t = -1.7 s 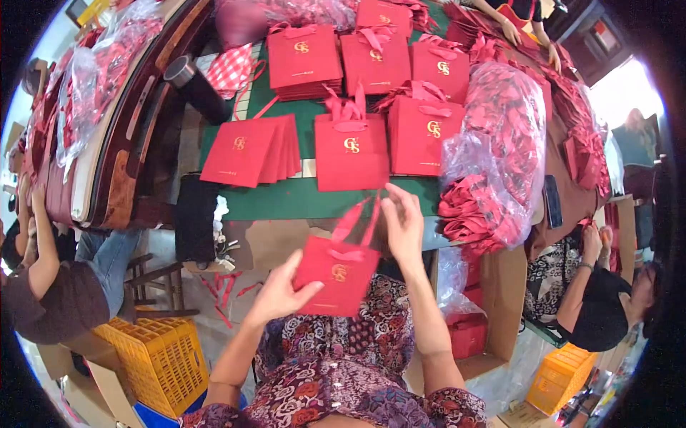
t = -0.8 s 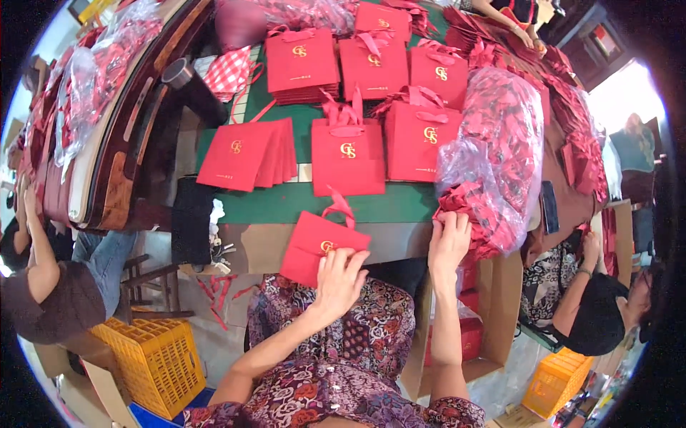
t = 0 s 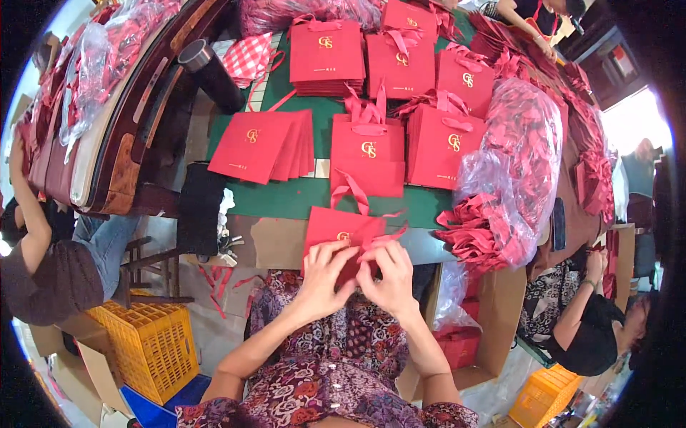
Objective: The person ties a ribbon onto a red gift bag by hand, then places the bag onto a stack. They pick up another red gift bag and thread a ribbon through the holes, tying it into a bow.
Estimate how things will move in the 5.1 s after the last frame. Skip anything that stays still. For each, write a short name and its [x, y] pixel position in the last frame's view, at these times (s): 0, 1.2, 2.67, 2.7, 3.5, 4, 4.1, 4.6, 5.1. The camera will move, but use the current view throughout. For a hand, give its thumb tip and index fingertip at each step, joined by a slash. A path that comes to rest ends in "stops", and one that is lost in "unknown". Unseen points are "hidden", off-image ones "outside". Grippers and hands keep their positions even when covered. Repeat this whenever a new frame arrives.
red gift bag with gold logo: [341, 244] [345, 247] [345, 256] [344, 256] [353, 258] [354, 259] [354, 258] [350, 252] [348, 255]
red satin ribbon: [382, 238] [357, 267] [362, 264] [362, 264] [376, 248] [369, 236] [368, 237] [355, 248] [347, 232]
left hand: [355, 284]/[356, 248] [336, 242]/[341, 232] [354, 241]/[358, 233] [354, 243]/[359, 234] [360, 240]/[362, 232] [350, 233]/[355, 220] [347, 232]/[353, 220] [333, 256]/[328, 237] [326, 239]/[329, 221]
right hand: [364, 265]/[367, 258] [379, 254]/[380, 252] [372, 233]/[376, 230] [373, 233]/[375, 231] [395, 207]/[399, 210] [358, 252]/[361, 245] [358, 253]/[361, 247] [344, 260]/[344, 253] [343, 239]/[346, 234]

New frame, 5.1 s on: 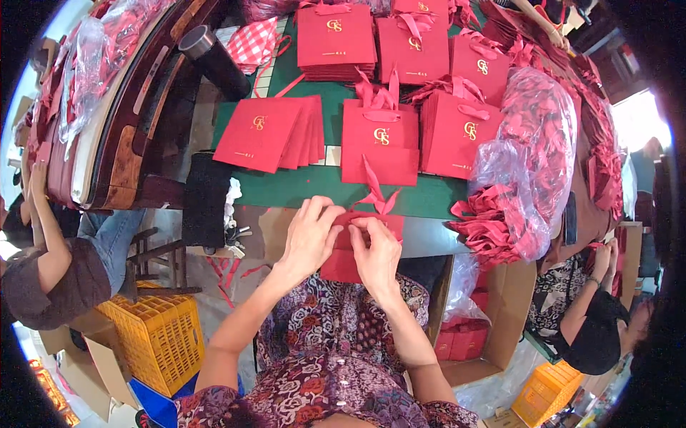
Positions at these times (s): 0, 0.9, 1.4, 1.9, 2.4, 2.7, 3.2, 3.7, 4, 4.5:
red gift bag with gold logo: [360, 246] [369, 254] [367, 258] [369, 253] [362, 256] [362, 257] [360, 257] [361, 258] [364, 249] [347, 277]
red satin ribbon: [359, 221] [362, 225] [371, 262] [372, 256] [374, 248] [376, 247] [370, 257] [371, 263] [374, 249] [378, 227]
left hand: [338, 229]/[340, 210] [345, 234]/[348, 228] [347, 239]/[351, 234] [343, 239]/[348, 234] [354, 223]/[346, 211] [356, 212]/[348, 208] [362, 222]/[360, 216] [362, 227]/[365, 217] [349, 252]/[340, 211] [326, 284]/[322, 241]
right hand: [355, 229]/[358, 224] [356, 238]/[367, 232] [361, 236]/[368, 234] [357, 212]/[360, 212] [398, 211]/[409, 218] [390, 209]/[398, 210] [372, 221]/[374, 217] [369, 217]/[375, 223] [387, 203]/[388, 211] [398, 196]/[396, 197]

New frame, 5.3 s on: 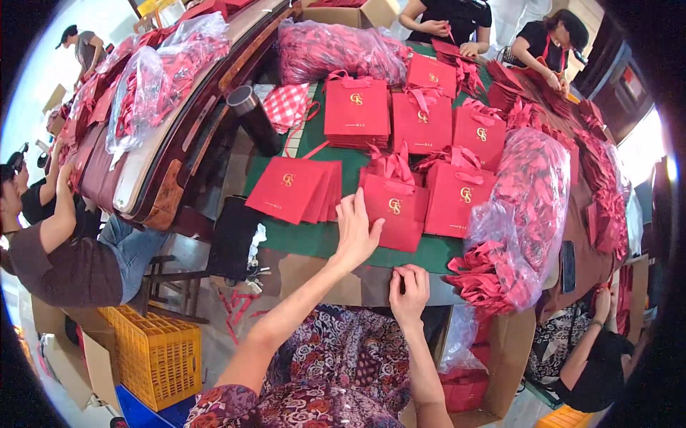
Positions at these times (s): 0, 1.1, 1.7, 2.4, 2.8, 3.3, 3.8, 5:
red gift bag with gold logo: [284, 188] [291, 228] [354, 277] [356, 277] [356, 277] [361, 285] [358, 290] [357, 308]
red satin ribbon: hidden [451, 280] [410, 280] [370, 292] [380, 309] [389, 294] [393, 288] [373, 293]
left hand: [379, 221]/[357, 186] [302, 268]/[312, 253] [374, 311]/[377, 301] [360, 287]/[368, 279] [369, 315]/[378, 310] [367, 280]/[374, 255] [369, 288]/[372, 258] [367, 296]/[369, 290]
right hand: [398, 274]/[400, 270] [438, 286]/[442, 284] [393, 292]/[394, 288] [361, 322]/[361, 317] [401, 286]/[388, 285] [383, 288]/[389, 288] [386, 282]/[392, 281] [380, 293]/[385, 287]

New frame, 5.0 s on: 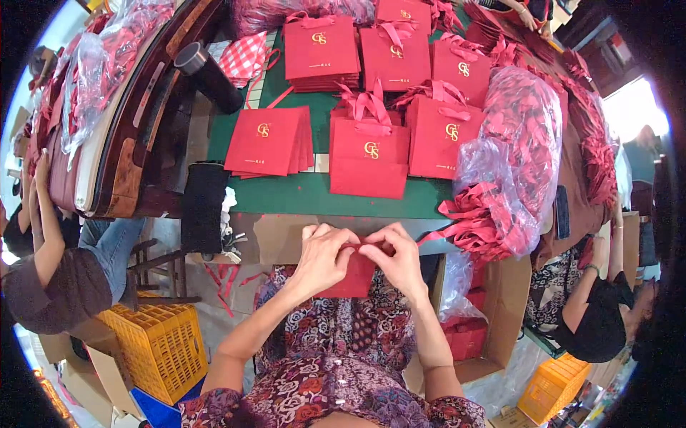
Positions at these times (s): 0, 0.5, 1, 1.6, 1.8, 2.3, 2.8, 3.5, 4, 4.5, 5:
red gift bag with gold logo: [343, 267] [337, 266] [342, 262] [345, 250] [337, 242] [337, 242] [337, 242] [352, 258] stops
red satin ribbon: [359, 247] [371, 266] [358, 238] [377, 229] [372, 232] [356, 253] [351, 238] [350, 231] stops
left hand: [352, 251]/[354, 244] [360, 266]/[361, 259] [353, 246]/[348, 240] [358, 219]/[356, 209] [370, 256]/[365, 240] [329, 271]/[326, 272] [332, 240]/[325, 233] [331, 244]/[326, 231] [328, 241]/[328, 235] [327, 240]/[330, 233] [334, 241]/[334, 237]
right hand: [366, 246]/[371, 238] [368, 255]/[366, 253] [382, 228]/[381, 226] [372, 245]/[382, 254] [369, 221]/[372, 231] [384, 222]/[396, 215] [342, 254]/[344, 245] [343, 243]/[349, 241] [343, 245]/[351, 246] [343, 246]/[351, 247] [343, 247]/[348, 241]

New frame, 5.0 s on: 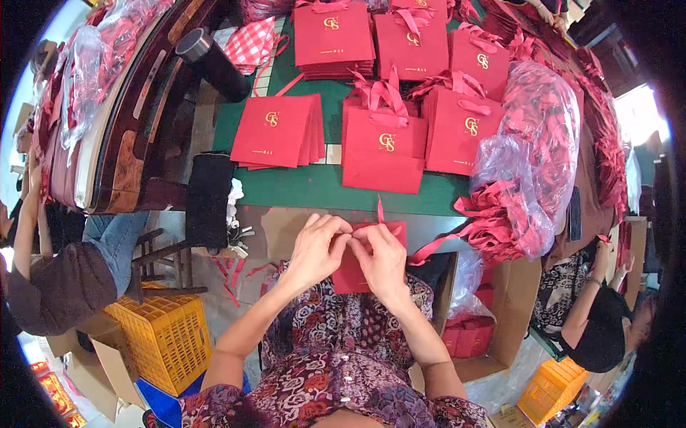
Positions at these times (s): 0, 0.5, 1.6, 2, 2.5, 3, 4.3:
red gift bag with gold logo: [367, 258] [369, 264] [373, 266] [372, 268] [364, 268] [366, 262] [360, 297]
red satin ribbon: [364, 228] [365, 255] [373, 236] [381, 238] [377, 244] [379, 242] [386, 240]
left hand: [344, 237]/[344, 232] [353, 256]/[358, 251] [360, 236]/[354, 232] [357, 239]/[349, 237] [361, 232]/[354, 230] [368, 231]/[365, 227] [342, 290]/[343, 259]
right hand: [353, 242]/[358, 237] [372, 247]/[370, 244] [366, 222]/[370, 224] [389, 206]/[390, 205] [380, 221]/[391, 223] [376, 223]/[374, 217] [396, 203]/[395, 200]

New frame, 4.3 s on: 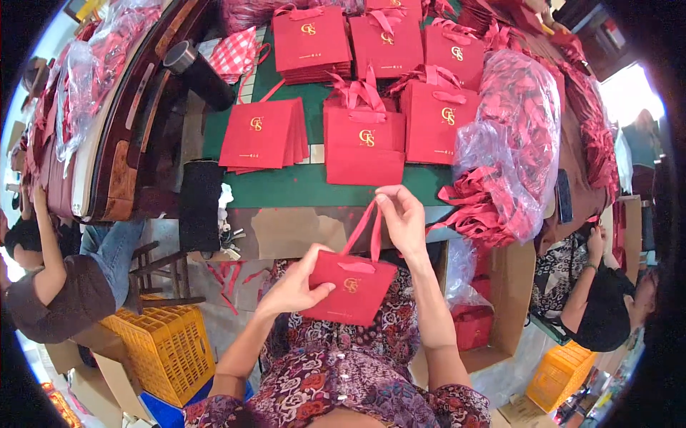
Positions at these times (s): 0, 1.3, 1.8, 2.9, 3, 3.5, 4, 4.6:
red gift bag with gold logo: [348, 289] [324, 244] [332, 249] [335, 252] [335, 250] [329, 247] [335, 242] [342, 237]
red satin ribbon: [367, 228] [328, 193] stops
red satin ribbon: [438, 226] [409, 235] [392, 223] [388, 230] [388, 232] [371, 244] [378, 239] [362, 234]
left hand: [333, 285]/[332, 255] [359, 240]/[364, 228] [340, 240]/[343, 216] [351, 233]/[344, 224] [348, 234]/[343, 225] [349, 250]/[357, 243] [356, 245]/[362, 241] [352, 213]/[353, 201]
right hand: [379, 197]/[378, 194] [384, 266]/[387, 259] [362, 236]/[367, 229] [361, 252]/[365, 243] [367, 255]/[371, 249] [369, 238]/[365, 232] [366, 215]/[366, 214] [364, 239]/[365, 231]

